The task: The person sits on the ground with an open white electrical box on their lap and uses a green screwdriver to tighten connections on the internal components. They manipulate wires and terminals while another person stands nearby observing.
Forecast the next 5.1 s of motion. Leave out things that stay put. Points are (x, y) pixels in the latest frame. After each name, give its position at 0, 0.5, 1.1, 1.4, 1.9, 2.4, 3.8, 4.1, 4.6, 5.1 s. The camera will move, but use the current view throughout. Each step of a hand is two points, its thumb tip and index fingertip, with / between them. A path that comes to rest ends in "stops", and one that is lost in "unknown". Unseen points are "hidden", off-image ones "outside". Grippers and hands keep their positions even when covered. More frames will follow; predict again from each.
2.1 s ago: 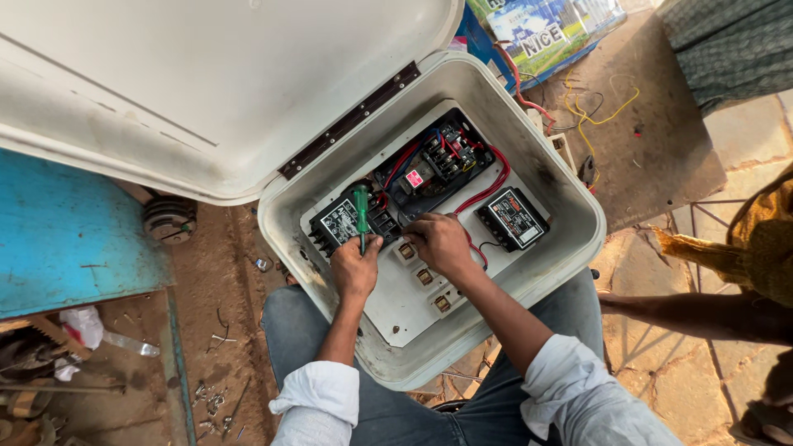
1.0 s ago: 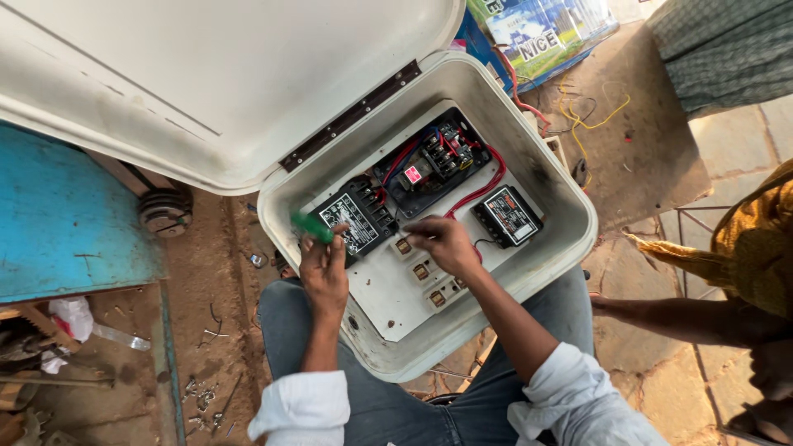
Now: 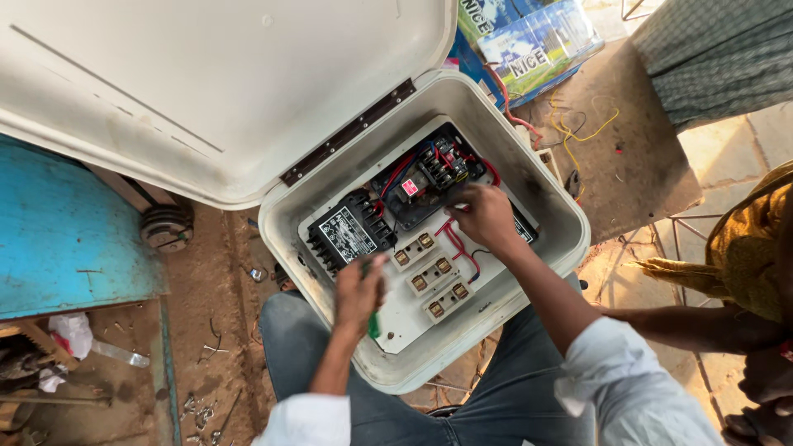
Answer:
green screwdriver: (373, 317) (422, 198) (431, 213) (456, 240) (387, 257) (376, 240) hidden (367, 266) (398, 298) (382, 279)
short thin black wire: (444, 208) (444, 210) (443, 211) (443, 212) (447, 217) (450, 242) hidden (461, 240) (423, 241) (388, 225)
left hand: (380, 258)/(385, 256) (425, 217)/(418, 219) (424, 217)/(424, 222) (459, 241)/(460, 248) (450, 239)/(450, 236) (434, 232)/(441, 228) unknown
right hand: (450, 210)/(448, 203) (444, 205)/(432, 213) (474, 236)/(464, 223) (475, 255)/(468, 240) (474, 227)/(469, 221) (463, 246)/(454, 240) (443, 245)/(450, 259) (481, 240)/(482, 235) (433, 246)/(431, 240) (395, 236)/(388, 214)

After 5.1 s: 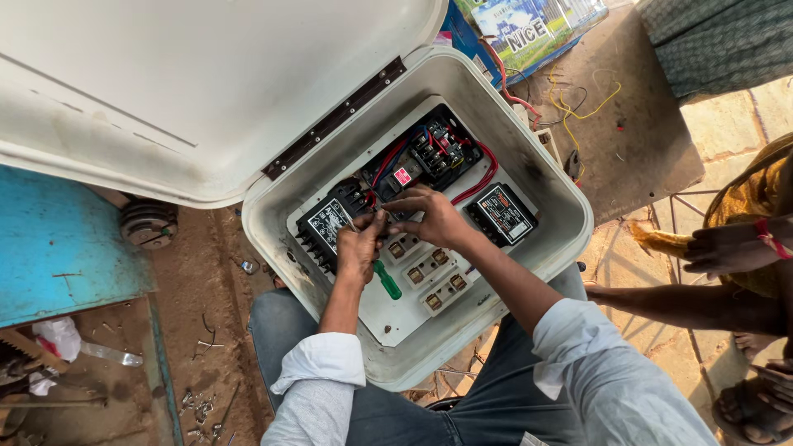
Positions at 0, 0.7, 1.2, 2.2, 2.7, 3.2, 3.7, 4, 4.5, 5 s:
green screwdriver: (382, 274) (368, 265) (377, 205) (377, 199) (322, 242) (318, 245) (325, 243) (331, 247) (329, 250) (366, 199)
short thin black wire: (385, 218) (389, 213) (393, 212) (387, 209) (382, 203) (385, 204) (386, 204) (392, 202) (391, 199) (385, 209)
left hand: (383, 213)/(383, 220) (374, 207)/(374, 209) (379, 215)/(376, 218) (375, 214)/(371, 215) (367, 204)/(369, 205) (375, 202)/(368, 205) (373, 204)/(373, 206) (368, 209)/(372, 212) (382, 198)/(376, 203) (381, 212)/(370, 218)
right hand: (394, 230)/(385, 207) (409, 204)/(404, 192) (408, 213)/(407, 203) (415, 227)/(395, 199) (403, 238)/(401, 209) (403, 216)/(397, 197) (398, 210)/(396, 198) (402, 202)/(400, 196) (406, 203)/(398, 193) (390, 214)/(388, 207)

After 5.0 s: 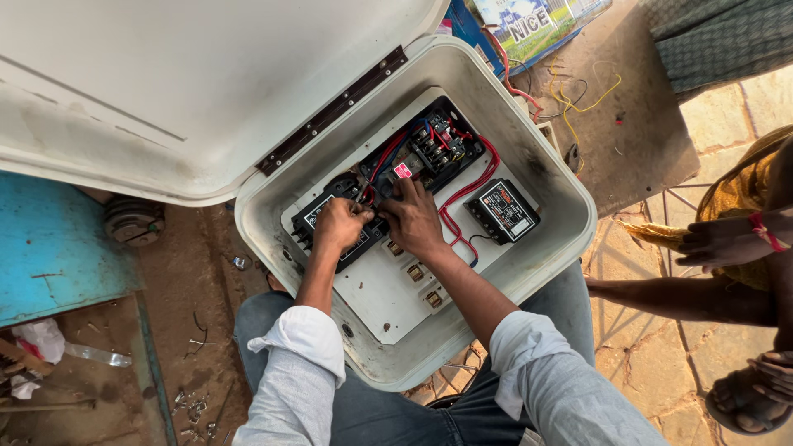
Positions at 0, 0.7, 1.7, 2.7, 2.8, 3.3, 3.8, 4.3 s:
green screwdriver: (357, 199) (333, 248) (334, 288) (335, 226) (341, 229) (347, 216) (352, 202) (346, 199)
left hand: (373, 213)/(361, 219) (322, 198)/(327, 186) (350, 307)/(341, 263) (353, 225)/(352, 219) (355, 233)/(359, 224) (352, 225)/(365, 204) (370, 202)/(346, 173) (358, 199)/(341, 170)

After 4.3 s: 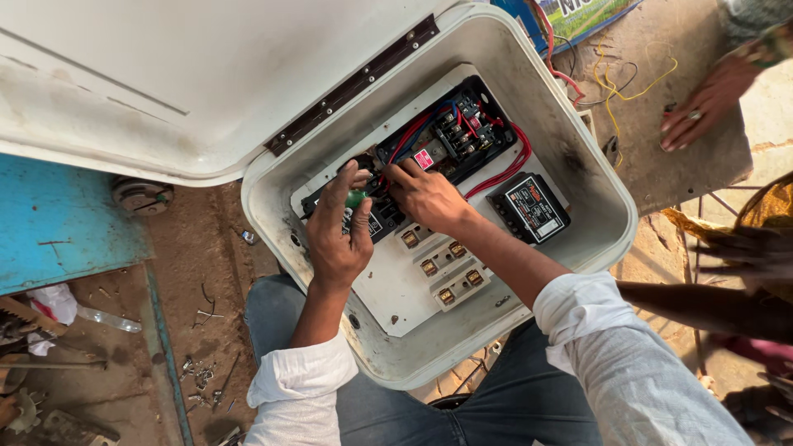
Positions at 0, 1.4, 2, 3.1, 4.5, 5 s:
green screwdriver: (357, 198) (355, 205) (355, 202) (366, 205) (375, 213) (362, 216)
left hand: (370, 198)/(353, 165) (371, 202)/(351, 183) (371, 203)/(351, 183) (380, 205)/(362, 183) (390, 209)/(365, 199) (364, 224)/(358, 199)

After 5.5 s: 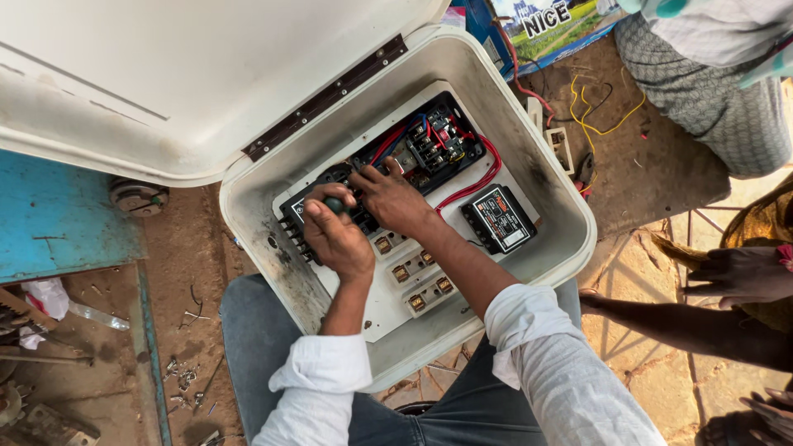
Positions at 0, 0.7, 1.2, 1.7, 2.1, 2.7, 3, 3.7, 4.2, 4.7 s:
green screwdriver: (336, 204) (340, 219) (336, 214) (339, 220) (341, 220) (342, 227) (343, 227) (345, 220) hidden hidden
left hand: (310, 209)/(340, 203) (329, 215)/(346, 211) (306, 215)/(331, 210) (315, 213)/(333, 211) (318, 213)/(331, 212) (344, 214)/(350, 231) (313, 213)/(339, 218) (322, 205)/(346, 229) (336, 213)/(346, 222) (371, 232)/(367, 229)
right hand: (371, 211)/(374, 210) (369, 206)/(372, 204) (368, 207)/(371, 205) (367, 203)/(368, 197) (369, 209)/(371, 208) (373, 215)/(371, 210) (372, 213)/(372, 205) (373, 217)/(372, 210) (418, 242)/(405, 216) (406, 233)/(384, 211)

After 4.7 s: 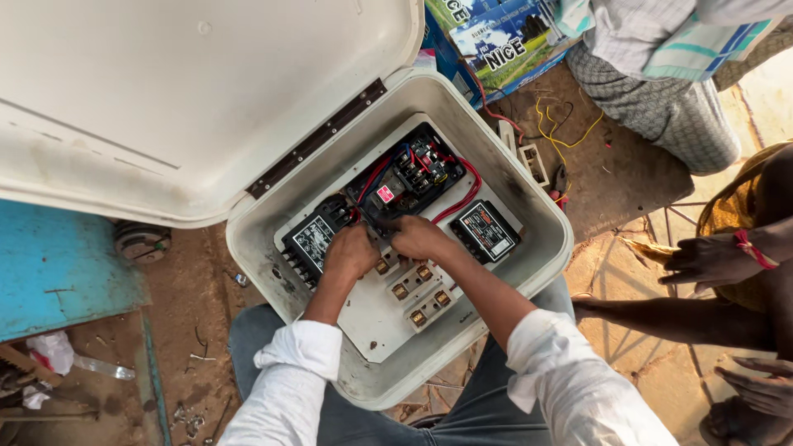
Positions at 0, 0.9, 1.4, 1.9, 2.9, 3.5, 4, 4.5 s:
green screwdriver: hidden hidden hidden (334, 313) (449, 166) (440, 166) (431, 172) (427, 168)
left hand: (371, 247)/(367, 245) (372, 236)/(368, 225) (410, 266)/(392, 223) (366, 289)/(362, 272) (416, 208)/(411, 207) stops
right hand: (404, 244)/(382, 227) (409, 249)/(397, 216) (418, 236)/(414, 215) (416, 266)/(408, 243) (442, 176)/(474, 140) (433, 176)/(457, 147) (423, 180)/(444, 155) (420, 182)/(434, 159)

